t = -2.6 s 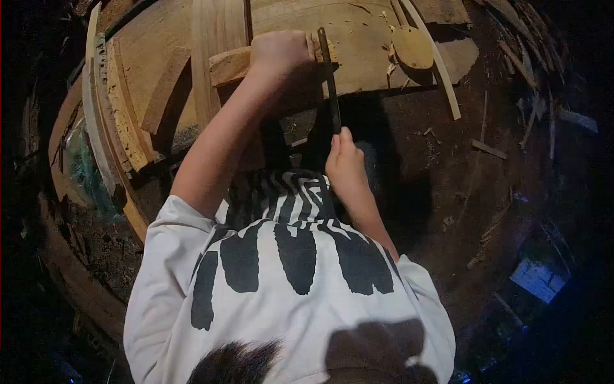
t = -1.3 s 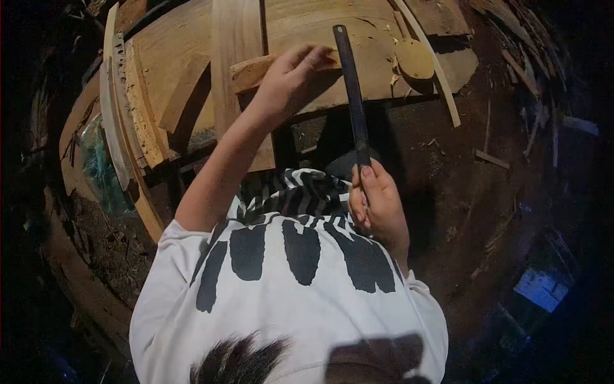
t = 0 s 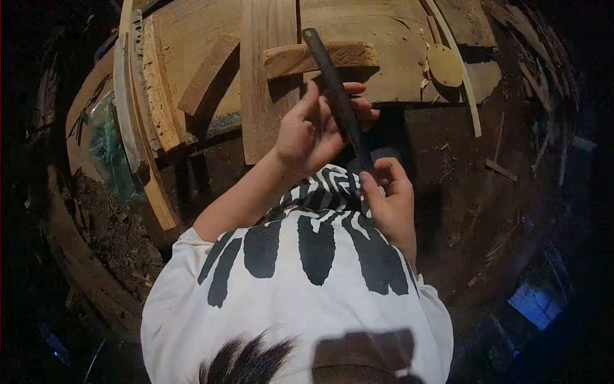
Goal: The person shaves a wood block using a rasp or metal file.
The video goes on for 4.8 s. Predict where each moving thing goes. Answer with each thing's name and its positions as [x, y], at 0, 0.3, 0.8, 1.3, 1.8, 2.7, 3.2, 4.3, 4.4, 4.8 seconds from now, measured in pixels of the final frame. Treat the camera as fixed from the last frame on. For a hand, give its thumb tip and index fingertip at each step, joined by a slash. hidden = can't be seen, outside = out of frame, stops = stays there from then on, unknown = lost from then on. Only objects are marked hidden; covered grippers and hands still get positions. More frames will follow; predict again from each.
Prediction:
flat dark metal file blade: [338, 101] [302, 108] [317, 145] [306, 119] [383, 98] [375, 88] [373, 56] [372, 58] [368, 45] [376, 77]
left hand: [317, 84]/[358, 85] [297, 77]/[358, 74] [210, 64]/[226, 40] [268, 64]/[303, 47] [313, 12]/[324, 7] [353, 75]/[335, 49] [358, 51]/[337, 48] [358, 46]/[338, 51] stops
right hand: [365, 174]/[368, 171] [349, 180]/[354, 170] [369, 179]/[368, 170] [355, 173]/[355, 162] [399, 154]/[400, 153] [379, 142]/[378, 145] [376, 102]/[375, 105] [376, 109]/[379, 108] [377, 97]/[378, 96] [382, 130]/[383, 128]

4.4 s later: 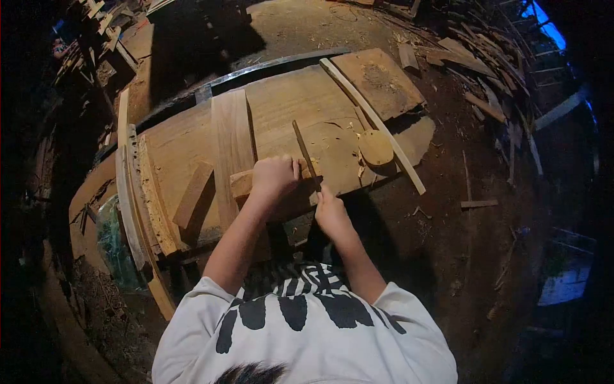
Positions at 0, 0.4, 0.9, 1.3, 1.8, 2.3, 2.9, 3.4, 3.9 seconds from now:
flat dark metal file blade: [306, 156] [317, 181] [321, 191] [312, 172] [306, 158] [307, 159] [308, 160] [309, 162] [311, 167]
left hand: [296, 161]/[285, 167] [296, 160]/[286, 170] [297, 160]/[286, 170] [298, 160]/[285, 169] [289, 187]/[285, 161] [290, 180]/[288, 162] stops
right hand: [320, 197]/[322, 195] [329, 222]/[332, 219] [333, 231]/[334, 229] [324, 212]/[325, 212] [319, 194]/[321, 196] [320, 195]/[323, 196] [320, 200]/[322, 197] [322, 202]/[323, 201] [322, 211]/[325, 206]

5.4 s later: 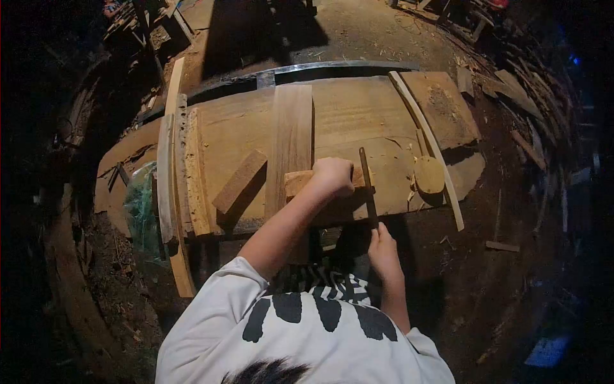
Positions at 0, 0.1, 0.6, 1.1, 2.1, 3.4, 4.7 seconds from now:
flat dark metal file blade: [368, 187] [366, 181] [365, 179] [367, 186] [369, 194] [362, 168] [370, 188]
right hand: [374, 230]/[374, 230] [374, 223]/[373, 224] [373, 220]/[374, 220] [374, 230]/[374, 229] [378, 236]/[377, 233] [370, 207]/[371, 207] [376, 229]/[377, 231]

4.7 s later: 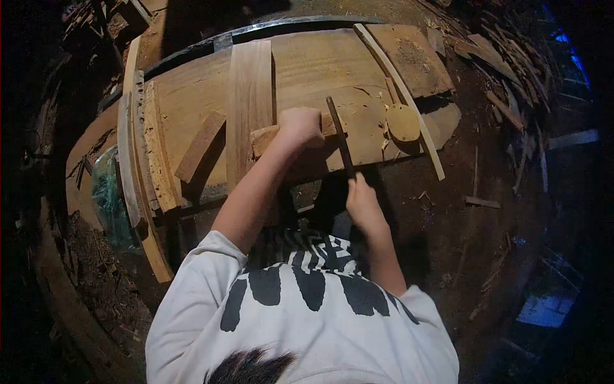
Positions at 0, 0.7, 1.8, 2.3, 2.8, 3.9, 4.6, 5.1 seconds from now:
flat dark metal file blade: [341, 137] [341, 137] [340, 135] [337, 129] [337, 125] [333, 116] [342, 143] [341, 141]
right hand: [351, 180]/[353, 183] [353, 177]/[351, 176] [351, 176]/[349, 176] [348, 170]/[348, 173] [346, 165]/[344, 166] [344, 157]/[344, 162] [350, 181]/[348, 182] [351, 184]/[351, 190]

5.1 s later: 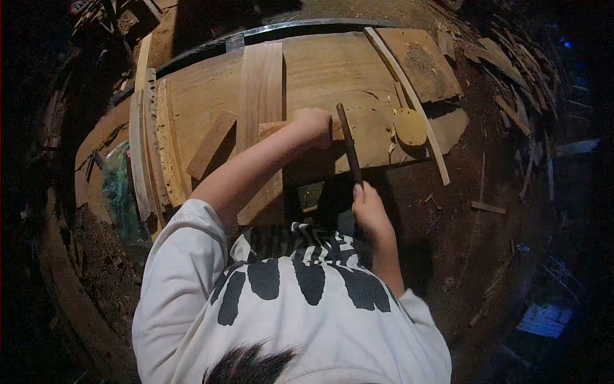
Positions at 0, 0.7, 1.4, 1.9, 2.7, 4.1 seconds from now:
flat dark metal file blade: [349, 144] [345, 127] [345, 131] [347, 133] [346, 132] [349, 145]
left hand: [322, 142]/[319, 130] [322, 142]/[318, 133] [320, 141]/[316, 131] [319, 137]/[313, 134] [320, 151]/[318, 140] [336, 127]/[321, 136]
right hand: [357, 185]/[357, 191] [351, 165]/[351, 169] [353, 172]/[352, 173] [355, 173]/[354, 177] [350, 179]/[351, 181] [346, 188]/[347, 188]

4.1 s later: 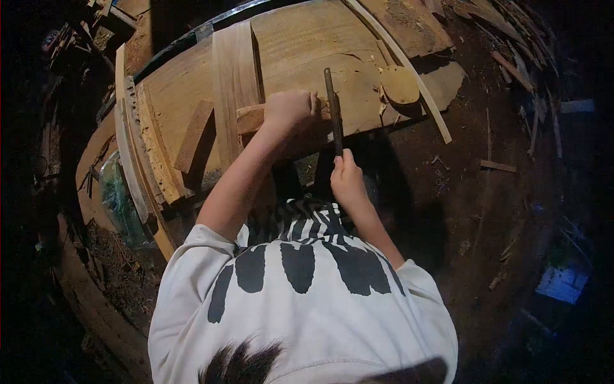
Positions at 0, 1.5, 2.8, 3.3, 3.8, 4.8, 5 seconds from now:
flat dark metal file blade: [334, 111] [330, 106] [335, 114] [335, 115] [333, 111] [324, 88] [335, 119]
left hand: [315, 95]/[302, 107] [315, 94]/[302, 107] [315, 90]/[303, 103] [312, 97]/[305, 104] [309, 96]/[302, 101] [306, 86]/[293, 103] [305, 81]/[292, 99]
right hand: [337, 157]/[339, 157] [338, 153]/[338, 148] [347, 160]/[346, 157] [349, 160]/[348, 155] [346, 153]/[347, 148] [337, 131]/[338, 126] [346, 160]/[349, 154]

